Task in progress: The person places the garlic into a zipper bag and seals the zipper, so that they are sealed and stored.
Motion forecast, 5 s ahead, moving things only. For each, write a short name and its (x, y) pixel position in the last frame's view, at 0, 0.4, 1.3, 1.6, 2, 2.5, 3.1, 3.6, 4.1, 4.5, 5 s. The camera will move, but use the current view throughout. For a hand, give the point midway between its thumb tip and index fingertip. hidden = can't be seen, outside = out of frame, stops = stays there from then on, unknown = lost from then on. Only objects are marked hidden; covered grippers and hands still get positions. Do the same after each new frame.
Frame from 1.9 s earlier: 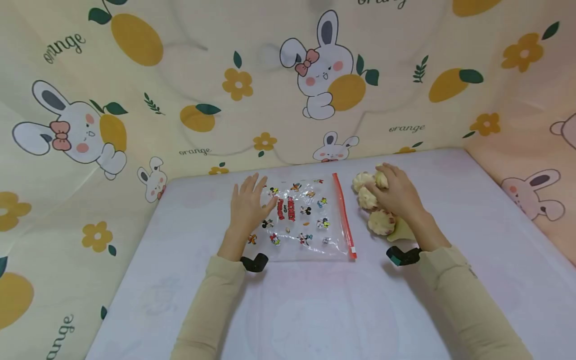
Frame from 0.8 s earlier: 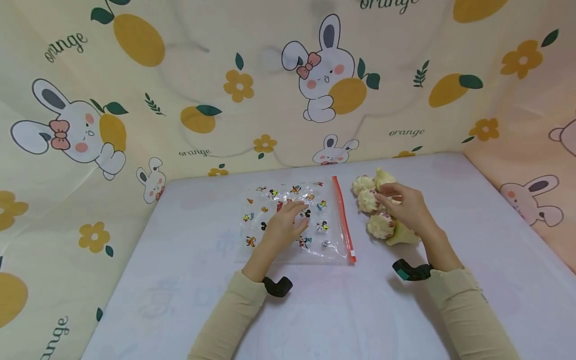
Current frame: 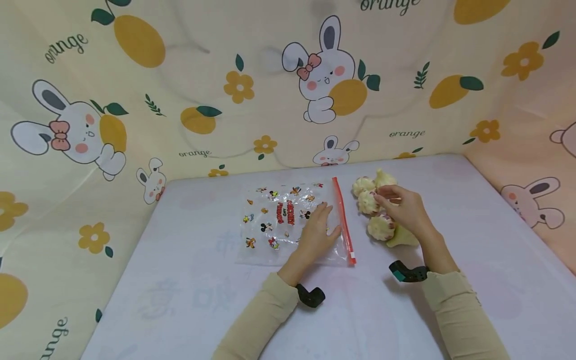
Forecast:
clear cartoon-printed bag with red zipper: (297, 221) (298, 221) (294, 220) (292, 218) (290, 217) (286, 217) (281, 218) stops
left hand: (340, 216) (350, 213) (341, 208) (337, 204) (332, 200) (328, 198) (318, 203) (307, 195) (296, 191) stops
right hand: (382, 193) (390, 192) (375, 195) (370, 195) (358, 202) (348, 207) (340, 214) (339, 212) (336, 210) (342, 207) (368, 200)

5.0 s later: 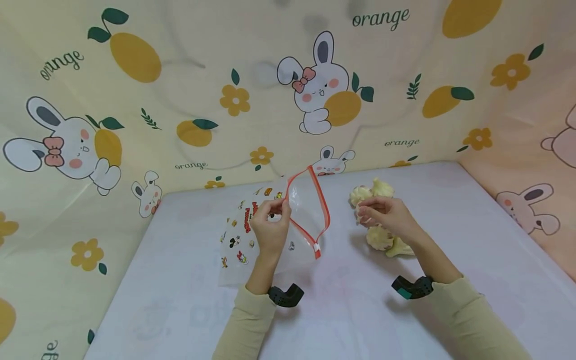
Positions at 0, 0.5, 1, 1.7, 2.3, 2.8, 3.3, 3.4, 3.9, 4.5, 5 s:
white garlic bulb with purple streaks: (401, 247) (401, 247) (401, 247) (405, 242) (406, 242) (409, 238) (405, 225) (403, 224) (393, 218) (377, 211) (366, 208)
right hand: (365, 208) (389, 204) (401, 199) (413, 231) (413, 239) (418, 235) (415, 223) (413, 222) (403, 216) (389, 209) (378, 207)

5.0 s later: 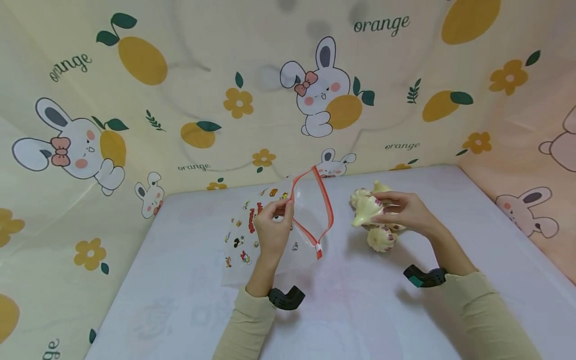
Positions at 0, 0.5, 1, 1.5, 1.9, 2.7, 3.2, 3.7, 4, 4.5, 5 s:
white garlic bulb with purple streaks: (367, 208) (356, 206) (342, 204) (332, 204) (324, 206) (312, 216) (291, 230) stops
right hand: (378, 208) (366, 205) (353, 203) (342, 203) (334, 206) (322, 215) (335, 214) (362, 213) (374, 215) (383, 226) (383, 236)

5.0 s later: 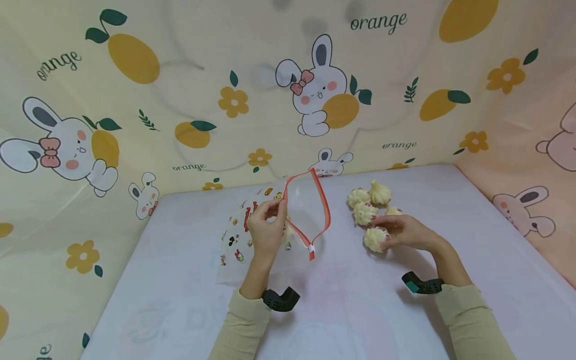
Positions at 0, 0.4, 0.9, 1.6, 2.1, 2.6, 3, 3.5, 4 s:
white garlic bulb with purple streaks: (376, 239) (373, 240) (370, 237) (358, 220) (350, 212) (345, 205) (337, 204) (328, 203) (317, 208)
right hand: (380, 236) (377, 238) (374, 236) (366, 217) (357, 207) (352, 200) (346, 200) (336, 201) (327, 206)

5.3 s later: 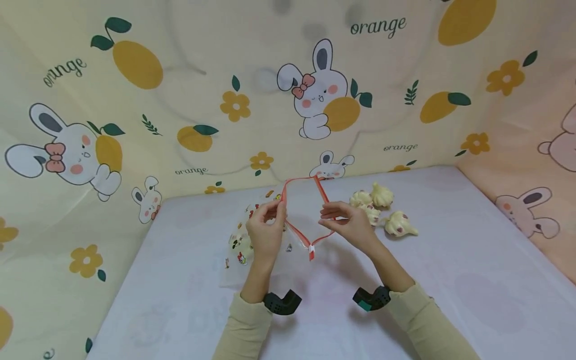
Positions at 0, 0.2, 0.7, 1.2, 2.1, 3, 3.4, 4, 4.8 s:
right hand: (326, 214) (336, 210) (373, 204) (394, 206) (402, 214) (403, 218) (403, 219) (404, 220) (406, 214)

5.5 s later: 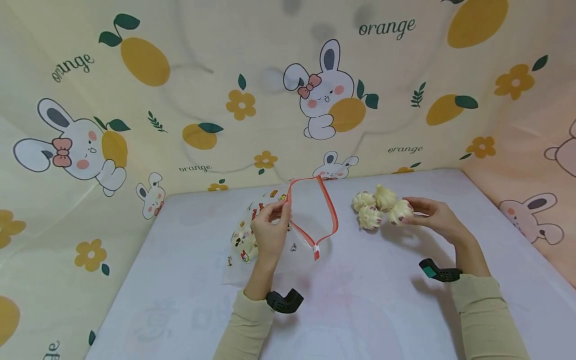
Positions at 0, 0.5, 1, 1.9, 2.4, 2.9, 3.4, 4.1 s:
white garlic bulb with purple streaks: (400, 212) (396, 209) (391, 206) (376, 207) (368, 205) (362, 203) (353, 203) (340, 205)
right hand: (409, 210) (405, 207) (399, 205) (384, 204) (375, 202) (369, 201) (361, 201) (349, 202)

